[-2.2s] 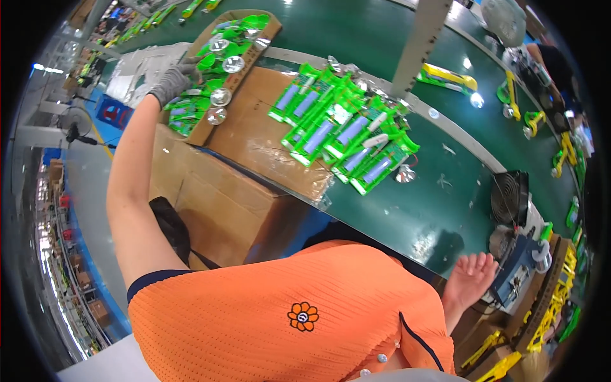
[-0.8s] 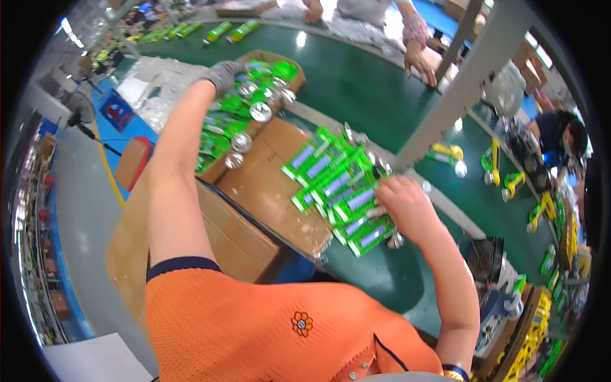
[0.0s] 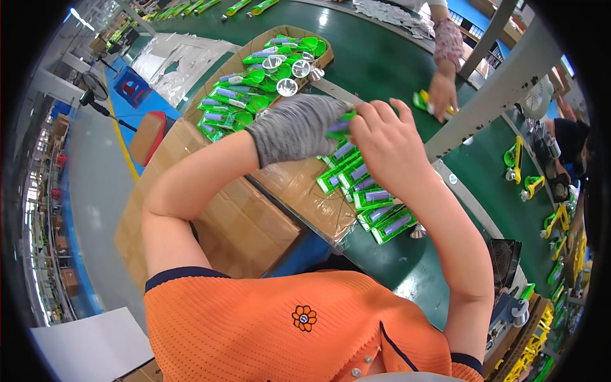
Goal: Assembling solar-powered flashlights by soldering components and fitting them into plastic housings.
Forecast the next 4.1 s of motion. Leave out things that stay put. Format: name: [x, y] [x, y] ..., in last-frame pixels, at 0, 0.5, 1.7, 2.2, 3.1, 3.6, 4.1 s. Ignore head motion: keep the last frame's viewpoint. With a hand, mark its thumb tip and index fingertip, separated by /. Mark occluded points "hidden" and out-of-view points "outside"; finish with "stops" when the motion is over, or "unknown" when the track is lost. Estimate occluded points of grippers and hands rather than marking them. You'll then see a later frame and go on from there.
green flashlight half with battery: [341, 126] [233, 73] hidden hidden hidden hidden hidden
green flashlight half with battery: [342, 168] [342, 168] [345, 73] [275, 34] hidden hidden hidden
green flashlight half with battery: [378, 196] [378, 196] [378, 196] [385, 193] [346, 140] [208, 113] hidden
green flashlight half with battery: [395, 225] [395, 225] [395, 225] [395, 225] [395, 225] [394, 216] [380, 213]
left hand: [336, 145]/[350, 108] [226, 74]/[238, 63] [335, 93]/[349, 69] [268, 32]/[281, 17] [331, 137]/[346, 118] [198, 123]/[207, 108] [204, 119]/[214, 116]
right hand: [362, 135]/[359, 124] [401, 157]/[384, 138] [384, 137]/[389, 102] [412, 203]/[409, 184] [407, 201]/[414, 173] [408, 228]/[407, 197] [399, 212]/[395, 201]

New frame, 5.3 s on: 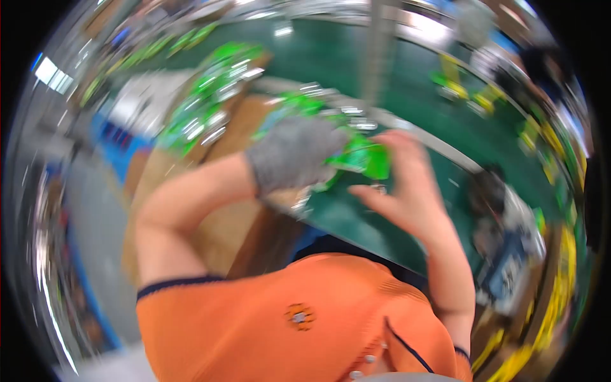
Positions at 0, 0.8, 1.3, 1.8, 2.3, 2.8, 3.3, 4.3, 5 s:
green flashlight half with battery: [353, 158] [178, 124] hidden hidden hidden hidden hidden hidden hidden
green flashlight half with battery: [311, 145] [311, 145] [318, 131] [292, 79] hidden hidden hidden hidden hidden
green flashlight half with battery: hidden [337, 163] [356, 178] [362, 183] [346, 181] [299, 141] [262, 99] hidden hidden
green flashlight half with battery: [289, 143] [289, 143] [289, 143] [289, 143] [289, 143] [289, 143] [289, 143] [302, 122] [288, 127]
left hand: [326, 169]/[344, 139] [171, 108]/[177, 95] [320, 142]/[323, 139] [281, 96]/[288, 72] [211, 67]/[217, 58] [285, 148]/[302, 122] [238, 113]/[242, 88] [313, 146]/[302, 129] [284, 160]/[289, 127]
right hand: [364, 189]/[380, 139] [367, 166]/[356, 149] [382, 185]/[374, 165] [387, 192]/[383, 172] [369, 185]/[370, 174] [329, 163]/[336, 141] [334, 162]/[340, 123] [370, 198]/[383, 181] [351, 193]/[362, 178]

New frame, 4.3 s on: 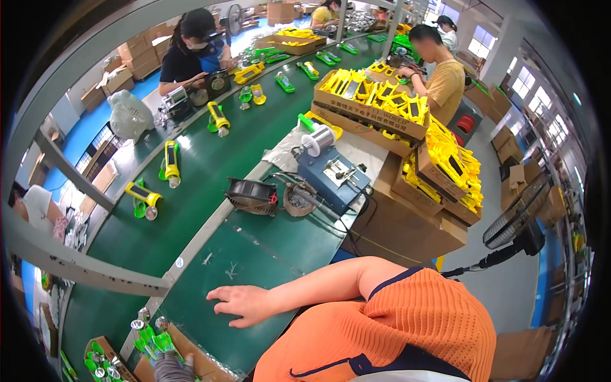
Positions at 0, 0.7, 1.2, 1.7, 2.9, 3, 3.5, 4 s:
green flashlight half with battery: [166, 348] [168, 365] [176, 370] outside hidden hidden hidden hidden
pair of green flashlight halves with batteries: [148, 346] [148, 346] [148, 346] [148, 346] [153, 379] outside outside hidden
left hand: [188, 350]/[172, 351] [198, 379]/[168, 366] [191, 379]/[165, 370] outside outside/[135, 368] outside/[123, 377] outside unknown
right hand: [237, 320]/[223, 306] [231, 336]/[218, 324] [230, 337]/[217, 324] [233, 320]/[221, 311] [233, 320]/[222, 312] [233, 320]/[222, 311] [234, 319]/[223, 312] [233, 327]/[223, 318]

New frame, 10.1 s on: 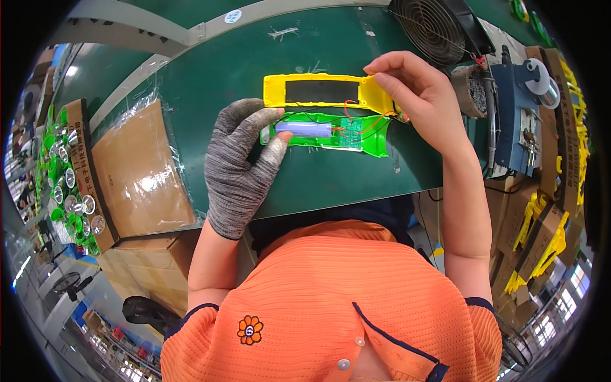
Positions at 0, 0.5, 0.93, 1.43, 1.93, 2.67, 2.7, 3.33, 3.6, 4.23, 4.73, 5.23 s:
left hand: [285, 138]/[279, 112] [277, 133]/[275, 119] [265, 129]/[263, 119] [264, 129]/[262, 119] [267, 134]/[262, 123] [268, 133]/[262, 121] [268, 133]/[262, 121] [274, 132]/[260, 104] [292, 141]/[301, 122] [326, 137]/[337, 132] stops
right hand: [378, 76]/[374, 72] [403, 105]/[404, 90] [402, 129]/[410, 97] [411, 135]/[415, 122] [399, 154]/[410, 130] [384, 143]/[384, 129] [384, 143]/[384, 130] [384, 141]/[383, 130] [383, 141]/[383, 130] [382, 142]/[383, 131] [382, 137]/[382, 126] [380, 144]/[380, 137]

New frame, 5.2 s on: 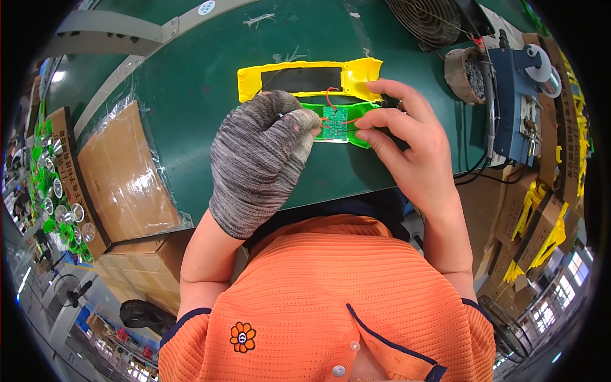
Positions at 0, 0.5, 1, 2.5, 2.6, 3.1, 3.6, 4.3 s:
left hand: [312, 131]/[315, 123] [315, 130]/[316, 120] [314, 129]/[315, 121] [306, 138]/[314, 128] [302, 140]/[313, 128] [305, 141]/[314, 126] [312, 129]/[319, 114] [313, 129]/[318, 114]
right hand: [370, 133]/[369, 125] [361, 146]/[364, 138] [357, 151]/[357, 143] [354, 121]/[358, 116] [354, 122]/[359, 116] [358, 127]/[362, 119] stops

